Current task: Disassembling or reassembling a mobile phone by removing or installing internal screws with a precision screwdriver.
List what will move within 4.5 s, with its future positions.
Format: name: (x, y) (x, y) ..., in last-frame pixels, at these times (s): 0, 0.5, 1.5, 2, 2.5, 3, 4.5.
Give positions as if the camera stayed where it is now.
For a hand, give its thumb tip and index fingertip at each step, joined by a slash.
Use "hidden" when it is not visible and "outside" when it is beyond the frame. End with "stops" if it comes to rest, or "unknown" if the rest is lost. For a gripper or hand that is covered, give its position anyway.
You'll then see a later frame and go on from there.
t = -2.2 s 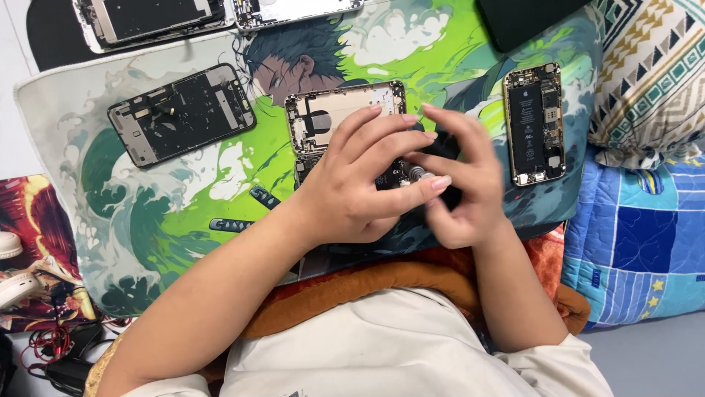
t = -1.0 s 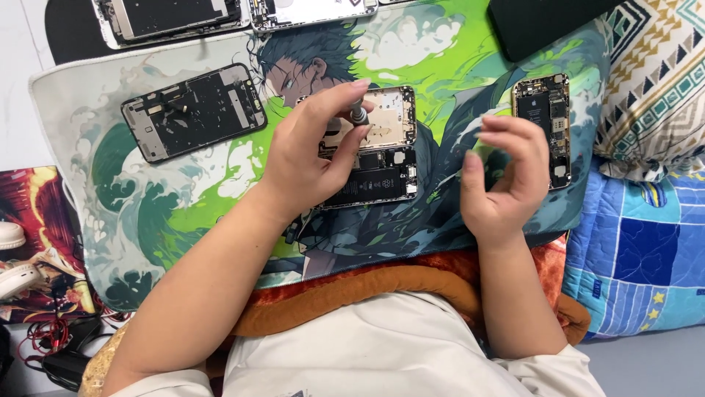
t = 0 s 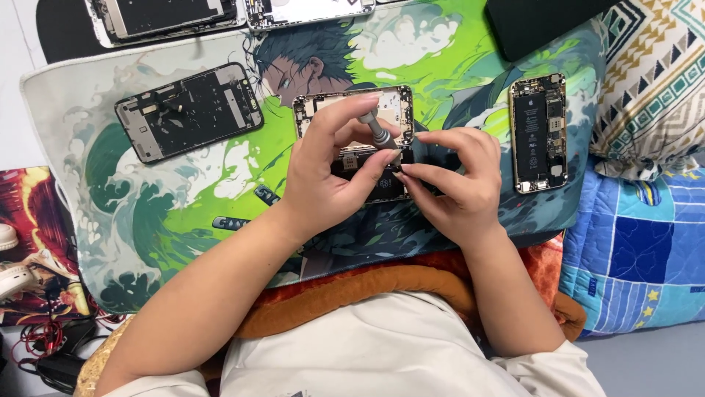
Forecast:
gray precision screwdriver: (380, 136) (379, 136) (381, 137) (378, 142) (390, 147) (390, 148) hidden
left hand: (388, 150)/(375, 106) (387, 150)/(368, 105) (392, 152)/(374, 111) (386, 156)/(362, 115) (398, 163)/(385, 125) (399, 165)/(386, 127) (413, 179)/(426, 165)
right hand: (404, 168)/(404, 168) (403, 170)/(406, 169) (409, 169)/(405, 169) (412, 166)/(411, 169) (407, 167)/(411, 174) (406, 168)/(410, 174) (400, 188)/(427, 166)

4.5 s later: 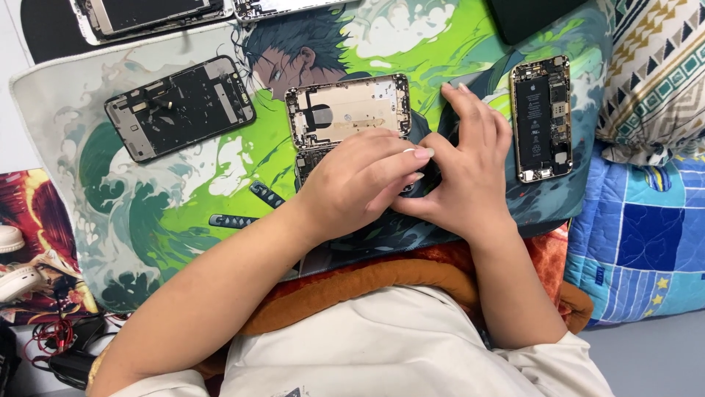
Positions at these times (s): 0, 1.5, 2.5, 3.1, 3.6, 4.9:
gray precision screwdriver: hidden (420, 177) (424, 180) (426, 181) hidden (384, 139)
left hand: (411, 171)/(423, 157) (401, 204)/(450, 190) (406, 203)/(455, 193) (412, 200)/(459, 196) (389, 164)/(412, 157) (391, 156)/(375, 115)
right hand: (399, 181)/(426, 158) (461, 201)/(418, 165) (442, 184)/(412, 166) (441, 180)/(415, 136) (479, 144)/(474, 123) (408, 163)/(410, 164)

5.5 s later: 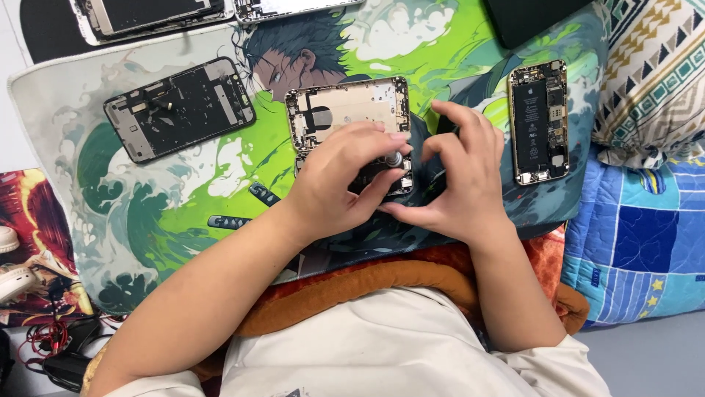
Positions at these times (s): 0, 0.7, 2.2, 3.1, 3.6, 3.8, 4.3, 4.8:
gray precision screwdriver: (393, 159) (402, 164) (416, 194) (420, 196) (417, 189) (417, 190) (341, 102) (346, 108)
left hand: (396, 170)/(399, 145) (402, 170)/(415, 148) (396, 215)/(438, 213) (401, 217)/(447, 214) (410, 205)/(442, 199) (426, 206)/(429, 188) (352, 114)/(335, 71) (354, 116)/(352, 85)
right hand: (385, 200)/(428, 161) (395, 193)/(423, 168) (449, 195)/(418, 185) (428, 193)/(399, 180) (473, 178)/(443, 180) (473, 166)/(447, 163) (464, 163)/(438, 163) (461, 162)/(435, 162)

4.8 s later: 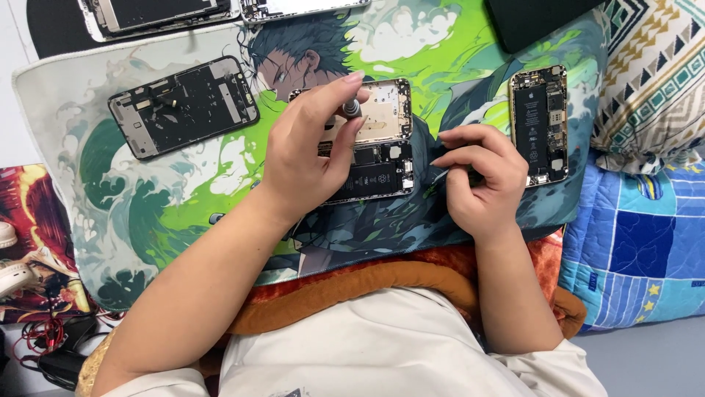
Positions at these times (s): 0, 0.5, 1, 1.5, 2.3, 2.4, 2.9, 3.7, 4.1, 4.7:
gray precision screwdriver: (350, 108) (347, 101) (334, 98) (330, 90) (343, 105) (342, 104) (335, 103) (392, 152) (416, 173) (417, 201)
left hand: (358, 117)/(357, 85) (357, 115)/(341, 70) (347, 112)/(315, 63) (341, 103)/(310, 56) (357, 123)/(329, 78) (357, 122)/(328, 77) (353, 119)/(316, 71) (412, 188)/(423, 169) (418, 194)/(432, 176) (393, 220)/(444, 216)
right hand: (462, 164)/(436, 163) (444, 161)/(432, 158) (366, 130)/(369, 126) (375, 131)/(382, 124) (368, 129)/(377, 134) (368, 129)/(377, 134) (371, 150)/(387, 125) (403, 189)/(421, 164) (402, 188)/(424, 168) (416, 204)/(424, 158)

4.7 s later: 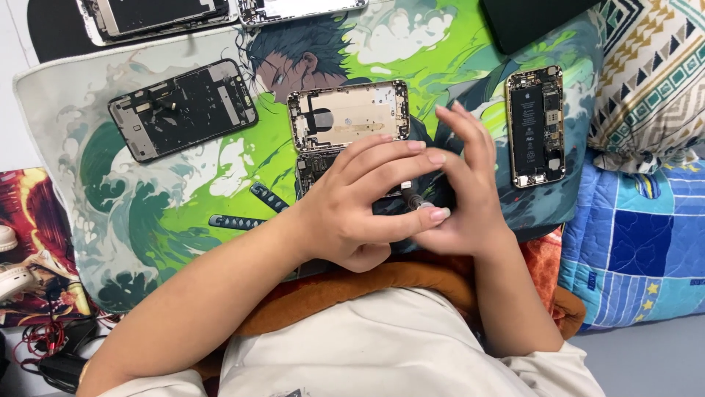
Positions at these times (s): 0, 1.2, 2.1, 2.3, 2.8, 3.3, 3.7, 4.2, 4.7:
gray precision screwdriver: (414, 201) (419, 205) (331, 95) (342, 100) (355, 105) (356, 103) (353, 105) (381, 138) (388, 145)
left hand: (391, 221)/(441, 216) (407, 231)/(442, 223) (342, 109)/(314, 64) (347, 113)/(339, 75) (359, 119)/(357, 84) (361, 117)/(355, 78) (359, 119)/(349, 79) (385, 156)/(374, 117) (390, 162)/(382, 122)
right hand: (414, 204)/(422, 158) (403, 240)/(398, 183) (386, 218)/(421, 172) (377, 196)/(417, 167) (373, 196)/(414, 165) (376, 196)/(416, 165) (377, 195)/(416, 165) (400, 174)/(408, 162) (406, 168)/(407, 166)

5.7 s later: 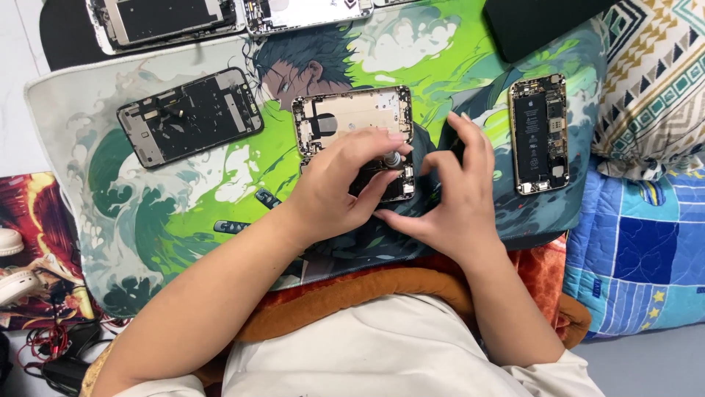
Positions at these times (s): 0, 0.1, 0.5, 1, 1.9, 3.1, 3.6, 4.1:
gray precision screwdriver: (392, 159) (394, 161) (397, 163) (403, 168) (413, 178) hidden (349, 120) (339, 112)
left hand: (392, 172)/(397, 143) (392, 173)/(399, 147) (393, 172)/(407, 150) (394, 166)/(430, 170) (414, 184)/(427, 163) (402, 171)/(427, 157) (356, 137)/(347, 93) (354, 133)/(323, 75)
right hand: (382, 206)/(426, 173) (382, 198)/(426, 174) (385, 195)/(425, 176) (387, 193)/(423, 163) (395, 193)/(423, 162) (393, 199)/(418, 153) (380, 204)/(424, 181) (394, 189)/(417, 165)

